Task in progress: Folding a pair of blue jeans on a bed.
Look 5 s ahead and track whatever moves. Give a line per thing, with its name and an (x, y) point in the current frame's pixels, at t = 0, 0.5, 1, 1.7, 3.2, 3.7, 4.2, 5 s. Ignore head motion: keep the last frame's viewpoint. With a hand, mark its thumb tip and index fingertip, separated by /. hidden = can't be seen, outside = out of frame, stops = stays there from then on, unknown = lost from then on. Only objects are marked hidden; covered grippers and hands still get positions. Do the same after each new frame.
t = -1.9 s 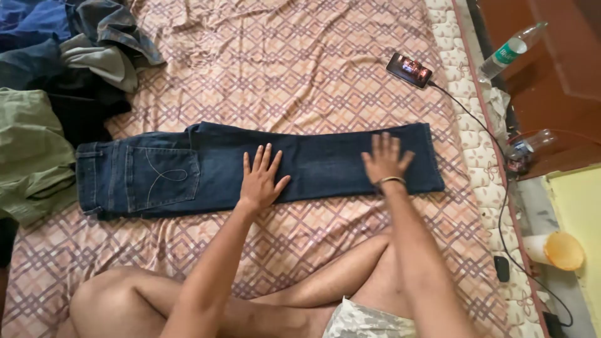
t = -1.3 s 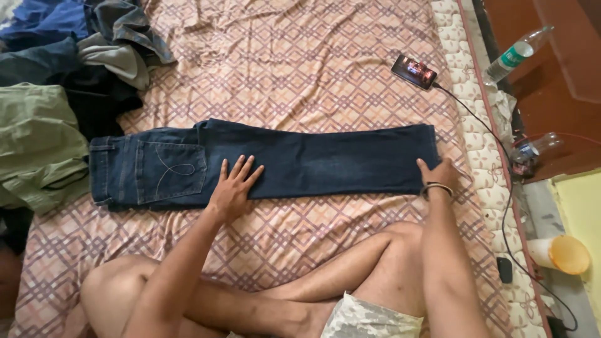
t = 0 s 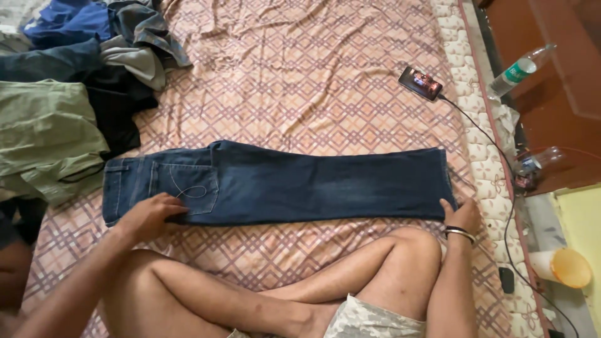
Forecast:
dark blue jeans: (279, 187) (288, 178) (283, 149) (267, 167) (269, 177) (266, 181) (267, 175) (267, 175)
left hand: (177, 227)/(187, 206) (152, 151)/(158, 141) (155, 152)/(125, 131) (122, 203)/(105, 198) (227, 163)/(237, 148) (232, 166)/(245, 150) (289, 146)/(289, 125) (295, 148)/(287, 126)
right hand: (443, 200)/(463, 201) (476, 144)/(481, 139) (428, 172)/(448, 163) (438, 214)/(449, 219) (435, 144)/(435, 143) (430, 146)/(440, 139) (300, 137)/(303, 116) (304, 131)/(314, 113)

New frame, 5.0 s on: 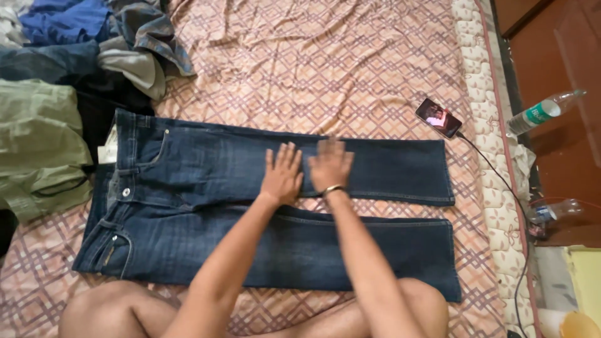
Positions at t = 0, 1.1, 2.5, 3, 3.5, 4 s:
left hand: (301, 176)/(294, 152) (263, 171)/(248, 146) (284, 244)/(292, 221) (261, 223)/(257, 197) (311, 251)/(309, 223) (217, 241)/(220, 210)
right hand: (312, 159)/(323, 140) (302, 165)/(313, 144) (280, 247)/(291, 221) (364, 240)/(389, 214) (324, 233)/(355, 218) (313, 242)/(332, 216)

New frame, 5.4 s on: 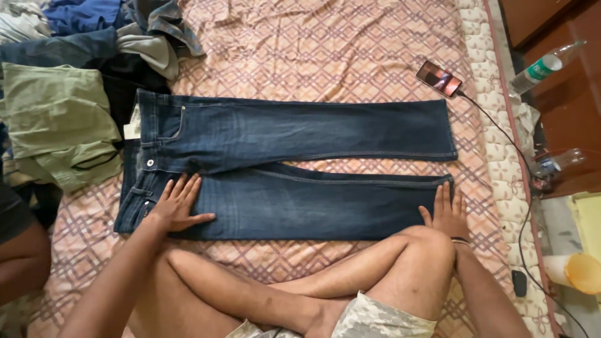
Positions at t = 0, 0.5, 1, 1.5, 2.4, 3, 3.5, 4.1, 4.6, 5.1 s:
dark blue jeans: (285, 170) (285, 170) (285, 170) (285, 170) (285, 170) (285, 170) (285, 170) (280, 166) (285, 172) (282, 196)
left hand: (211, 219)/(197, 178) (286, 210)/(269, 180) (281, 216)/(284, 188) (192, 227)/(184, 185) (184, 242)/(172, 183) (187, 237)/(175, 181) (199, 155)/(188, 138) (202, 126)/(200, 96) (149, 149)/(156, 142) (183, 197)/(181, 185)
right hand: (420, 208)/(442, 184) (390, 194)/(429, 182) (288, 211)/(296, 186) (374, 211)/(393, 179) (242, 210)/(258, 182) (323, 197)/(332, 170) (387, 144)/(392, 141) (408, 121)/(407, 109) (467, 155)/(463, 149) (459, 220)/(458, 211)

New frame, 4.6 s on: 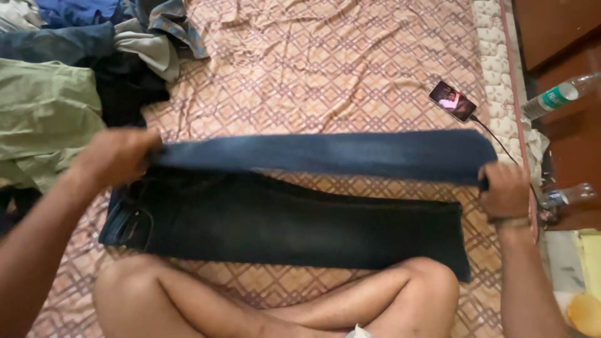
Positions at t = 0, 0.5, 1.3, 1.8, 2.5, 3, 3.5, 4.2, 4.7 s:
dark blue jeans: (293, 193) (286, 212) (296, 211) (282, 213) (287, 213) (292, 184) stops
left hand: (146, 158)/(154, 151) (181, 209)/(179, 195) (135, 227)/(142, 217) (122, 229)/(127, 228) (120, 198)/(121, 192) (126, 189)/(110, 182) (130, 191)/(127, 191) (302, 193)/(308, 177) (258, 174)/(242, 143)
right hand: (485, 183)/(483, 177) (470, 249)/(470, 240) (475, 242)/(484, 236) (457, 252)/(470, 247) (468, 195)/(473, 204) (462, 195)/(471, 193) (458, 205)/(473, 204) (305, 180)/(302, 162) (420, 182)/(445, 171)

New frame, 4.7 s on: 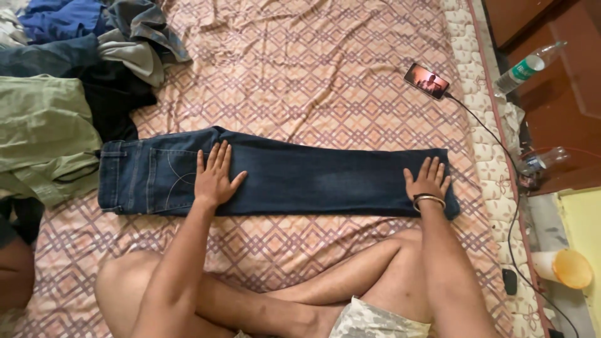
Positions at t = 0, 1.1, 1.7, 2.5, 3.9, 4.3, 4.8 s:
left hand: (245, 173)/(227, 144) (247, 173)/(227, 145) (215, 138)/(224, 132) (224, 135)/(225, 131) (225, 175)/(218, 146) (154, 161)/(121, 146) (229, 178)/(221, 150)
right hand: (404, 168)/(427, 155) (402, 178)/(432, 166) (433, 188)/(458, 188) (457, 198)/(461, 202) (303, 181)/(314, 156) (303, 176)/(319, 153) (277, 173)/(287, 148)

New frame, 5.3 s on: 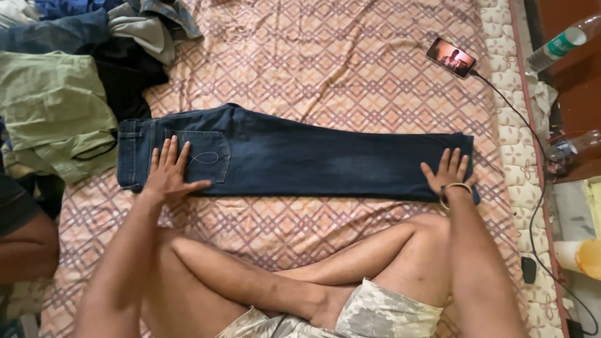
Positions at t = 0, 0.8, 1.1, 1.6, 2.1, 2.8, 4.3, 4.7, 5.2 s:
dark blue jeans: (296, 160) (297, 160) (317, 167) (292, 161) (289, 152) (290, 157) stops
left hand: (207, 184)/(185, 141) (159, 171)/(174, 154) (114, 152)/(117, 140) (130, 136)/(109, 109) (145, 152)/(125, 159) (131, 152)/(115, 153) (281, 175)/(264, 136) (271, 165)/(244, 131) (304, 183)/(284, 145)
right hand: (421, 164)/(449, 148) (471, 198)/(458, 179) (527, 182)/(530, 173) (467, 147)/(497, 131) (452, 155)/(471, 152) (454, 154)/(465, 152) (379, 155)/(396, 131) (410, 144)/(441, 131) (307, 171)/(314, 142)

